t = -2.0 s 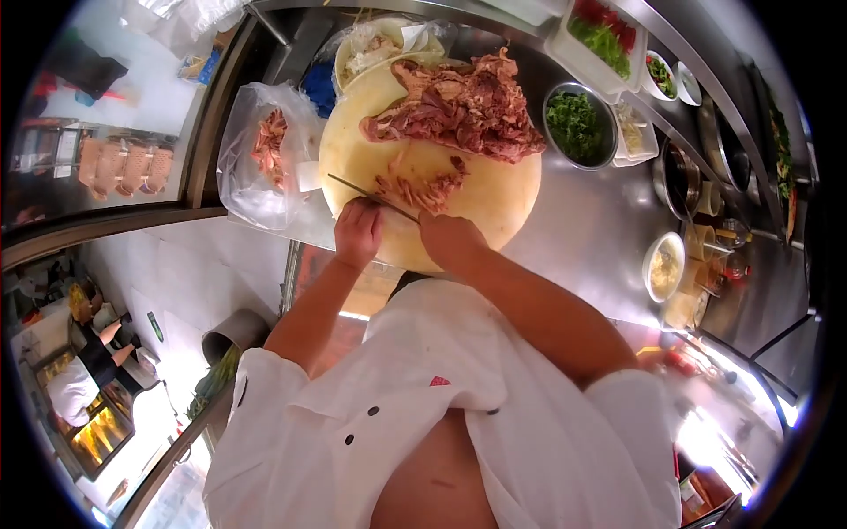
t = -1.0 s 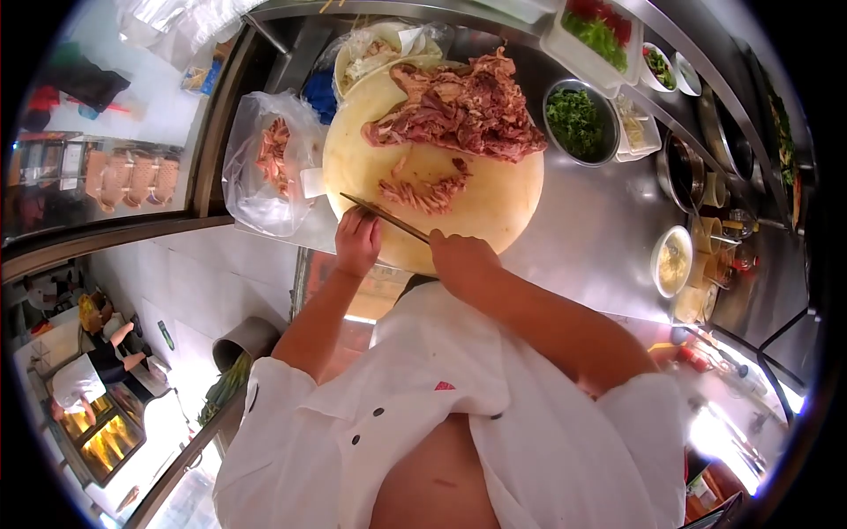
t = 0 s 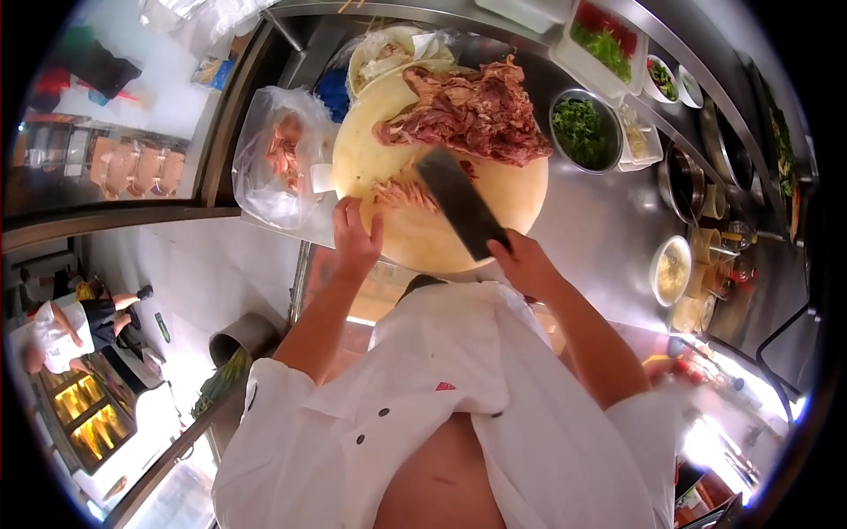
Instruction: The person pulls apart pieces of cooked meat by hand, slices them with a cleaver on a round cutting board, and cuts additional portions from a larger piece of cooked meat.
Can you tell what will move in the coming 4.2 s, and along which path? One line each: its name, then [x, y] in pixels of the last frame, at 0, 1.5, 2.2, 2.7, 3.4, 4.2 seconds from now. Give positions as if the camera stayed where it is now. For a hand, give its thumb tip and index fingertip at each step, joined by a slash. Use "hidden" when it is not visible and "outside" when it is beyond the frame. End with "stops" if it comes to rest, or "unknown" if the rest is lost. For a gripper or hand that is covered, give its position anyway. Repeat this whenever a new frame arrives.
steel cleaver: [464, 206] [374, 204] [505, 206] [524, 227] [541, 246] [529, 241]
pile of pale meat slices: [412, 193] [371, 201] [284, 149] stops
white paper slip: [322, 177] [322, 177] [322, 177] [330, 171] [334, 100] [328, 99]
left hand: [378, 217]/[362, 199] [347, 173]/[338, 158] [303, 186]/[294, 178] [311, 171]/[317, 160] [322, 89]/[324, 68] [343, 127]/[349, 107]
right hand: [490, 244]/[499, 252] [386, 237]/[400, 244] [517, 247]/[519, 256] [532, 268]/[533, 278] [544, 288]/[544, 298] [536, 282]/[541, 292]

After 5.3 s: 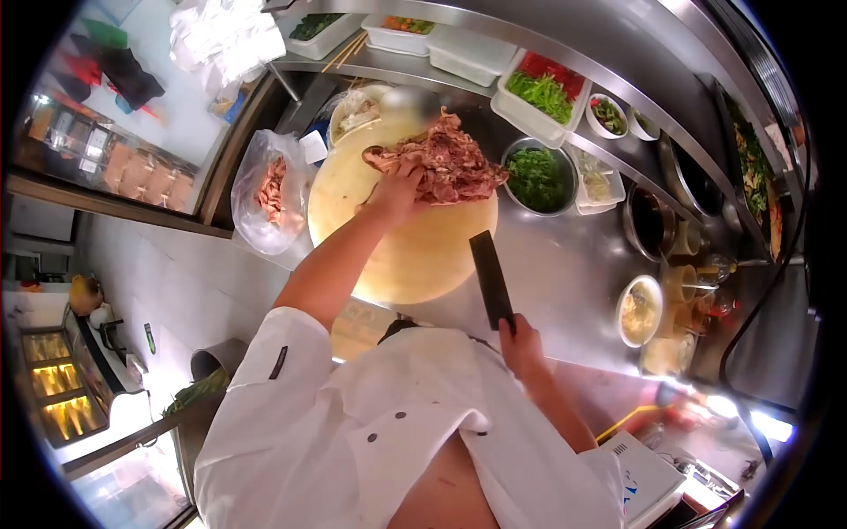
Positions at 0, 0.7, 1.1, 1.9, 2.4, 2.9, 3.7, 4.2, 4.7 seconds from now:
steel cleaver: [492, 284] [515, 289] [495, 271] [446, 228] [442, 232] [435, 235] [430, 251] [414, 261] [385, 216]
large piece of cooked meat: [442, 163] [441, 163] [443, 166] [441, 168] [440, 170] [436, 173] [433, 177] [431, 178] [426, 169]
small portion of dark red meat: hidden hidden hidden hidden [401, 198] [389, 214] [347, 245] [336, 228] [358, 233]
left hand: [424, 201]/[424, 170] [437, 202]/[426, 174] [434, 192]/[428, 186] [424, 197]/[426, 189] [405, 213]/[409, 203] [389, 234]/[396, 225] [342, 240]/[343, 240] [320, 209]/[336, 213] [363, 257]/[367, 246]
right hand: [503, 321]/[509, 327] [519, 327]/[522, 333] [495, 312]/[499, 321] [448, 266]/[453, 271] [445, 276]/[452, 278] [447, 273]/[454, 276] [448, 288]/[453, 289] [437, 296]/[442, 295] [411, 241]/[417, 241]

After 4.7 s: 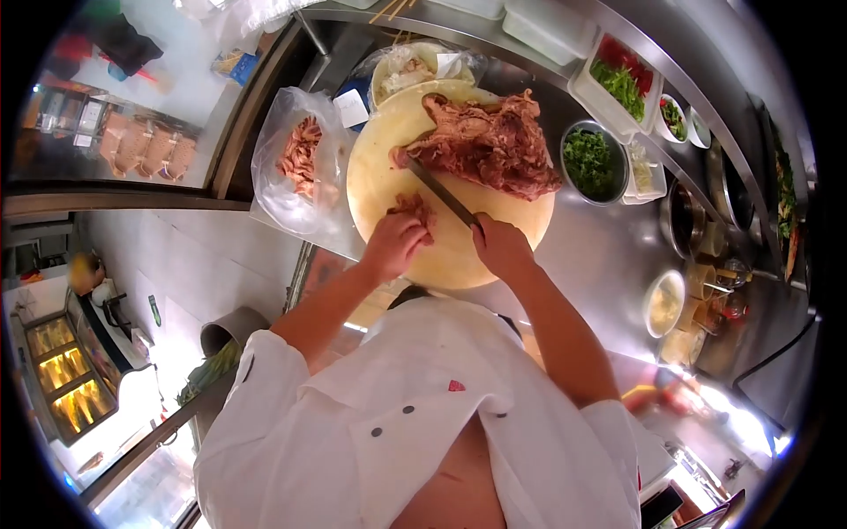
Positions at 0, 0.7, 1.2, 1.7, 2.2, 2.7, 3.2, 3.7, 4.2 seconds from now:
steel cleaver: [445, 196] [450, 239] [467, 238] [441, 251] [461, 251] [421, 234] [403, 232] [433, 223] [423, 227]
small portion of dark red meat: [413, 214] [407, 216] [401, 219] [398, 222] [395, 220] [393, 224] [401, 217] [391, 229] [415, 203]
left hand: [417, 241]/[424, 230] [405, 246]/[411, 238] [377, 250]/[384, 240] [388, 257]/[393, 247] [366, 248]/[367, 240] [364, 251]/[365, 245] [365, 246]/[362, 241] [376, 240]/[373, 233] [372, 229]/[375, 221]
right hand: [475, 228]/[479, 226] [480, 276]/[484, 275] [490, 272]/[494, 270] [466, 285]/[472, 283] [486, 287]/[490, 283] [447, 267]/[453, 265] [436, 269]/[441, 263] [454, 256]/[463, 257] [454, 265]/[459, 260]

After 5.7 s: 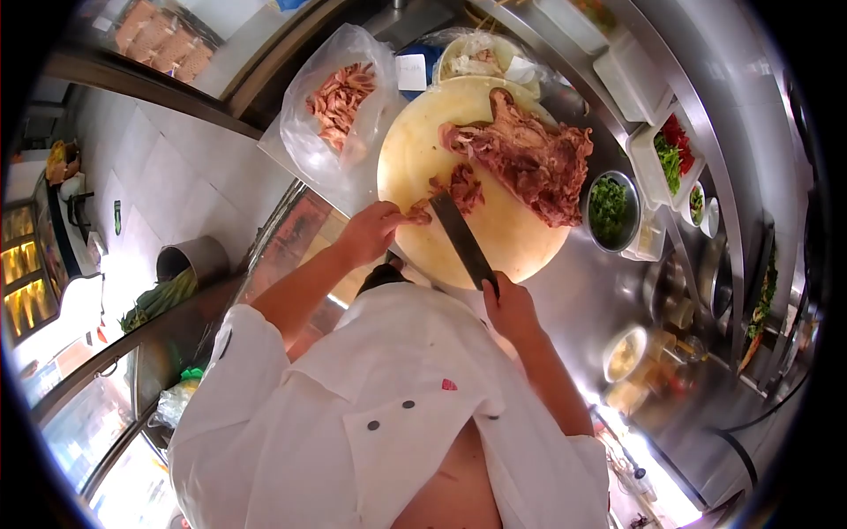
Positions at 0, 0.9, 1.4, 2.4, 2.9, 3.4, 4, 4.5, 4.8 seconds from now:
steel cleaver: [463, 242] [457, 246] [473, 229] [414, 209] [493, 224] [500, 224] [493, 243] [430, 204] [375, 137]
small portion of dark red meat: [453, 192] [451, 192] [444, 190] [459, 186] [453, 193] [470, 197] [455, 216] [424, 196] [347, 81]
left hand: [391, 228]/[404, 221] [377, 213]/[377, 203] [396, 201]/[404, 196] [408, 217]/[414, 212] [415, 251]/[428, 229] [476, 217]/[475, 175] [459, 234]/[454, 181] [435, 183]/[432, 164] [330, 83]/[334, 81]
right hand: [485, 284]/[489, 282] [477, 281]/[484, 284] [490, 271]/[495, 272] [447, 254]/[452, 255] [504, 272]/[507, 269] [502, 268]/[505, 266] [497, 280]/[497, 286] [433, 245]/[433, 250] [389, 181]/[398, 187]

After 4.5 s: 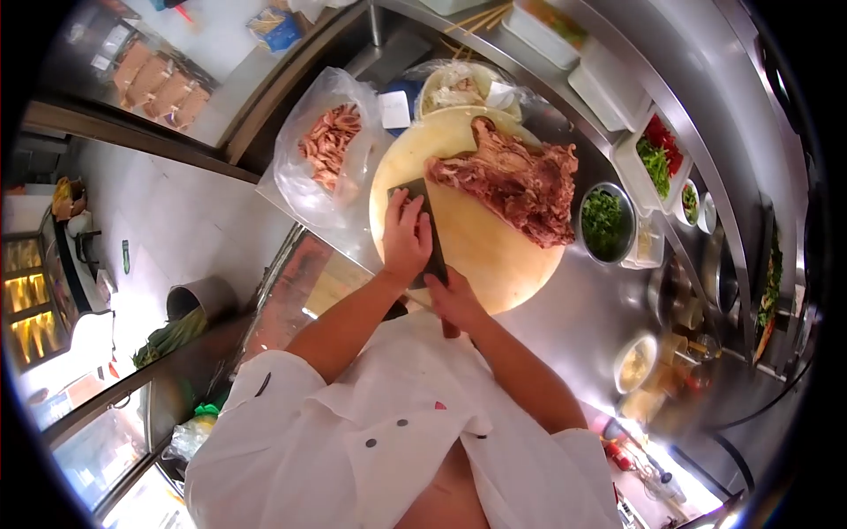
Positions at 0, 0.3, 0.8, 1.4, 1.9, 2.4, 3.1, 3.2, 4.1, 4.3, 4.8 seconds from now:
steel cleaver: [421, 238] [360, 179] [529, 281] [526, 313] [526, 318] [527, 310] [538, 296] [536, 290] [498, 237] [492, 233] [508, 249]
large piece of cooked meat: [513, 181] [513, 181] [513, 181] [513, 181] [523, 188] [530, 188] [533, 189] [531, 188] [526, 187] stops
small portion of dark red meat: [417, 230] [334, 124] [336, 154] stops
left hand: [424, 217]/[419, 199] [316, 129]/[320, 126] [361, 194]/[355, 185] [447, 182]/[451, 149] [463, 202]/[474, 180] [477, 202]/[484, 200] [472, 227]/[476, 220] [460, 232]/[465, 225] [442, 226]/[454, 217] [439, 226]/[454, 218] [409, 219]/[414, 212]
right hand: [426, 277]/[428, 281] [376, 220]/[386, 225] [524, 326]/[525, 329] [523, 356]/[525, 353] [520, 359]/[521, 357] [522, 352]/[520, 354] [538, 340]/[536, 340] [536, 336]/[535, 335] [524, 276]/[525, 272] [526, 270]/[526, 267] [539, 289]/[538, 288]

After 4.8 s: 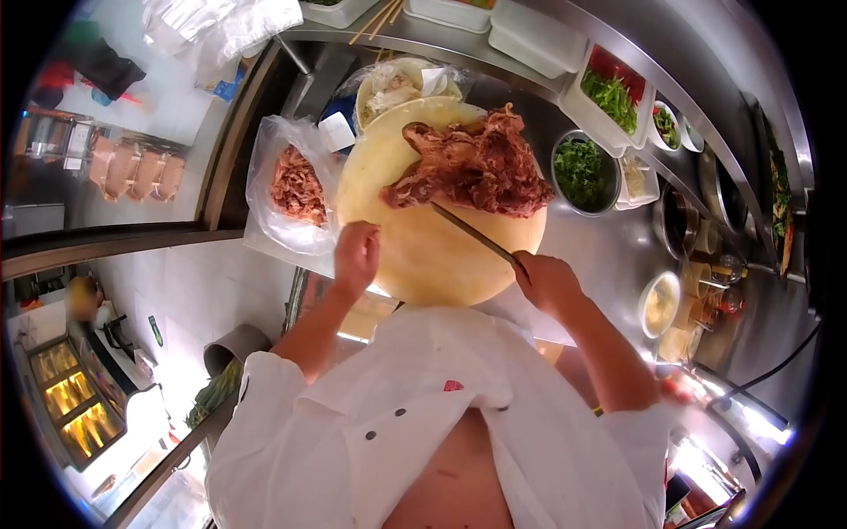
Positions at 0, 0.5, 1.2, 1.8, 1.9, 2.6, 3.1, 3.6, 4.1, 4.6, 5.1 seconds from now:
steel cleaver: [476, 235] [497, 262] [498, 255] [508, 252] [509, 253] [502, 239] [483, 214] [483, 217] [482, 214] [445, 210] [423, 197]
left hand: [374, 235]/[375, 228] [391, 209]/[390, 184] [417, 207]/[422, 191] [416, 201]/[418, 194] [416, 199]/[414, 192] [418, 196]/[419, 183] [416, 196]/[409, 185] [408, 207]/[403, 192] [405, 208]/[403, 195] [400, 205]/[401, 197] [388, 212]/[390, 205]
right hand: [517, 267]/[519, 265] [518, 305]/[520, 300] [519, 298]/[519, 293] [523, 298]/[525, 297] [525, 300]/[527, 299] [520, 285]/[522, 286] [498, 254]/[502, 257] [496, 255]/[500, 260] [501, 254]/[502, 261] [465, 243]/[473, 253] [443, 229]/[447, 239]

